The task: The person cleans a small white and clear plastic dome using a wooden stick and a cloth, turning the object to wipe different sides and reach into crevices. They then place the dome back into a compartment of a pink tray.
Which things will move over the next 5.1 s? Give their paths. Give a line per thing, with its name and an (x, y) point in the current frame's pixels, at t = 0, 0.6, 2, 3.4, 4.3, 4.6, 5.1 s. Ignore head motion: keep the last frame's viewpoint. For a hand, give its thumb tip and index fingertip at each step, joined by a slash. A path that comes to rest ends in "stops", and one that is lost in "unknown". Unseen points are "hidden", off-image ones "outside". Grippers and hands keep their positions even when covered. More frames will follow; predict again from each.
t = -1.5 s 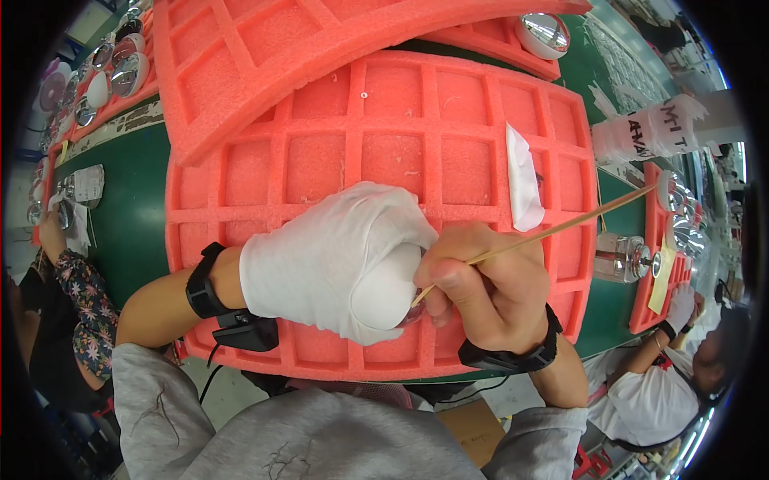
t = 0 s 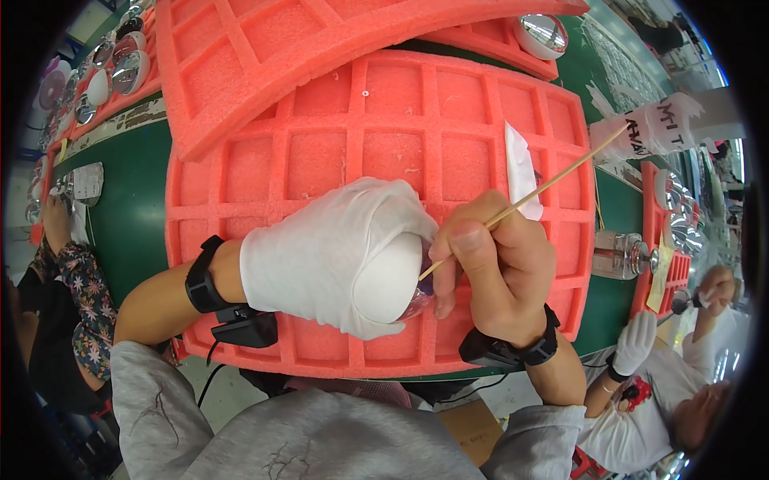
white and clear plastic dome: (393, 277) (405, 276) (418, 275) (416, 275) (400, 244) (402, 244) (397, 254)
thin wooden stick: (526, 198) (561, 310) (534, 337) hidden (489, 296) (492, 295) (486, 309)
left hand: (398, 310)/(422, 259) (405, 303)/(426, 243) (405, 304)/(408, 272) (404, 320)/(433, 246) (412, 260)/(435, 181) (401, 208)/(434, 182) (405, 248)/(440, 190)
right hand: (458, 231)/(443, 253) (479, 235)/(465, 234) (441, 303)/(453, 284) (522, 380)/(530, 366) (417, 319)/(450, 200) (417, 321)/(448, 198) (419, 317)/(440, 213)

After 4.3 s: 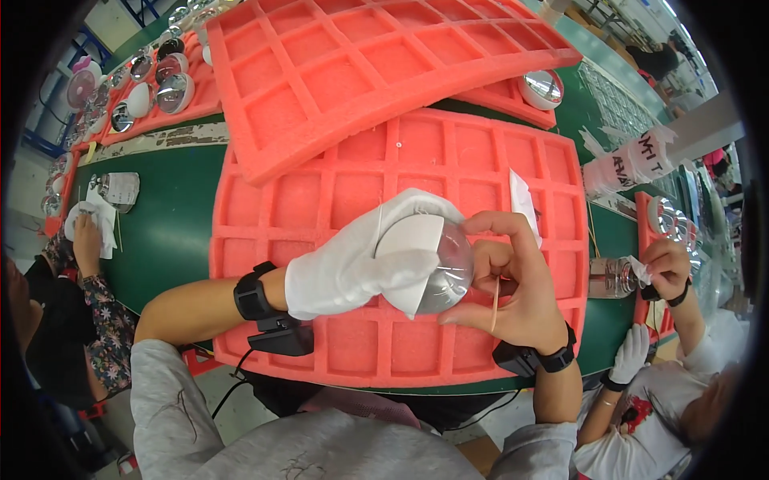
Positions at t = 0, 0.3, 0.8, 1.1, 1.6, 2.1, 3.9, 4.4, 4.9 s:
white and clear plastic dome: (424, 263) (426, 263) (422, 271) (419, 265) (428, 279) (423, 286) (427, 230) (423, 223) (430, 300)
thin wooden stick: (495, 305) (498, 305) (494, 317) (470, 323) (466, 340) (456, 347) hidden hidden hidden
left hand: (437, 267)/(451, 215) (429, 230)/(450, 216) (432, 260)/(455, 222) (429, 330)/(454, 224) (434, 345)/(462, 209) (429, 346)/(466, 235) (395, 166)/(454, 225) (416, 262)/(451, 227) (434, 332)/(468, 275)
right hand: (437, 326)/(463, 230) (436, 329)/(461, 228) (438, 328)/(456, 239) (434, 327)/(449, 234) (433, 325)/(440, 231) (451, 310)/(430, 247) unknown

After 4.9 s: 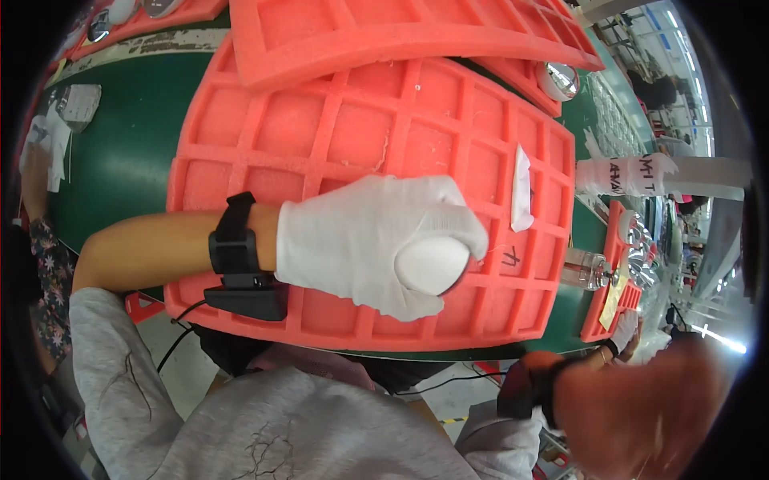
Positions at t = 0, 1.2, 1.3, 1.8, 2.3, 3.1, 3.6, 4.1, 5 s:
white and clear plastic dome: (433, 264) (413, 259) (413, 260) (404, 267) (423, 240) (419, 242) (421, 241) (419, 238) (417, 234)
thin wooden stick: hidden (521, 195) (519, 194) (535, 207) (537, 198) (530, 191) (539, 197) (545, 201) (547, 208)
left hand: (434, 300)/(475, 244) (401, 299)/(449, 228) (398, 299)/(449, 228) (386, 292)/(438, 226) (416, 270)/(469, 199) (409, 273)/(461, 204) (421, 277)/(450, 218) (413, 275)/(454, 201) (415, 284)/(449, 203)

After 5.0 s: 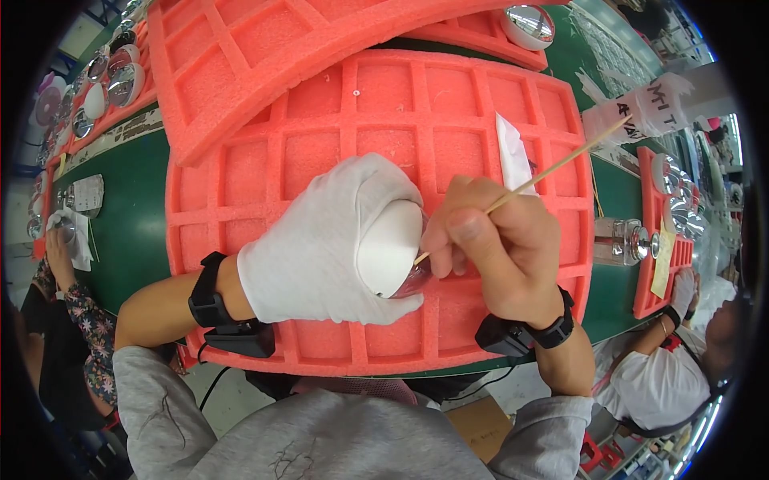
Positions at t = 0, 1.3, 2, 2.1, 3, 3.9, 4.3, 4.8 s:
thin wooden stick: (524, 186) (520, 208) (531, 202) (528, 215) (525, 221) (540, 201) (471, 206) (455, 212)
left hand: (404, 301)/(419, 207) (403, 295)/(417, 205) (404, 298)/(420, 207) (415, 288)/(411, 219) (408, 294)/(418, 206) (410, 295)/(415, 207) (410, 288)/(408, 221) (409, 287)/(408, 210)
right hand: (452, 225)/(427, 253) (461, 221)/(440, 247) (457, 222)/(431, 248) (454, 231)/(427, 254) (447, 236)/(426, 250) (462, 210)/(442, 220) (415, 224)/(419, 125) (409, 249)/(387, 155)

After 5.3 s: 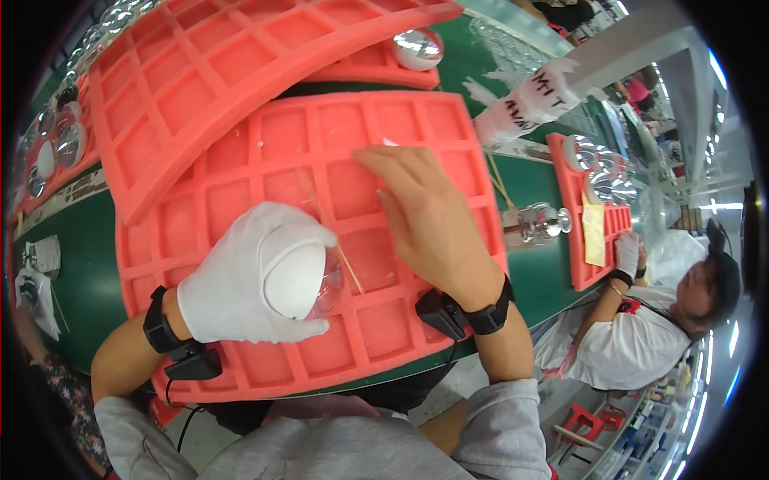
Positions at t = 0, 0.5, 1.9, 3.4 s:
small white cloth: (390, 143) (400, 182) (439, 165) (521, 291)
left hand: (312, 328)/(328, 243) (301, 321)/(310, 249) (322, 326)/(335, 251) (301, 315)/(321, 241)
right hand: (395, 197)/(367, 160) (412, 217)/(415, 195) (466, 161)/(462, 145) (522, 265)/(509, 276)

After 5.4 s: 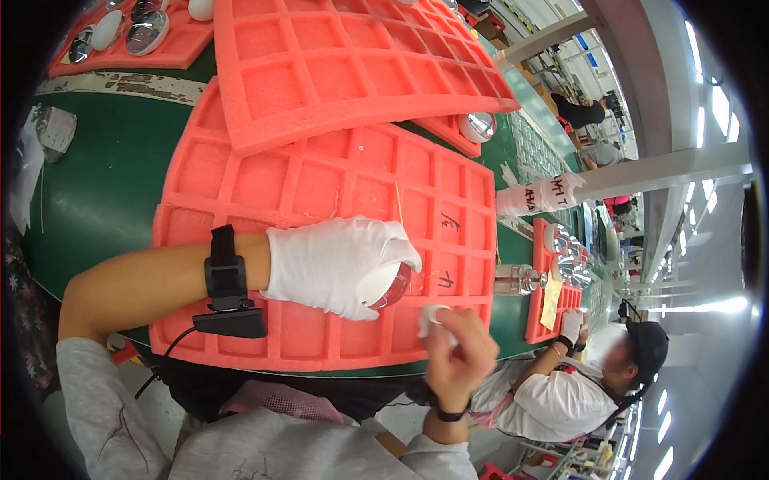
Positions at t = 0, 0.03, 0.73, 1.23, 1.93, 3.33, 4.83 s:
small white cloth: (433, 320) (424, 318) (415, 287) (433, 276) (421, 284) (419, 309) (428, 278)
right hand: (461, 317)/(456, 312) (443, 314)/(438, 308) (418, 287)/(411, 278) (427, 276)/(427, 266) (400, 291)/(407, 272) (395, 289)/(406, 289) (400, 290)/(414, 277)

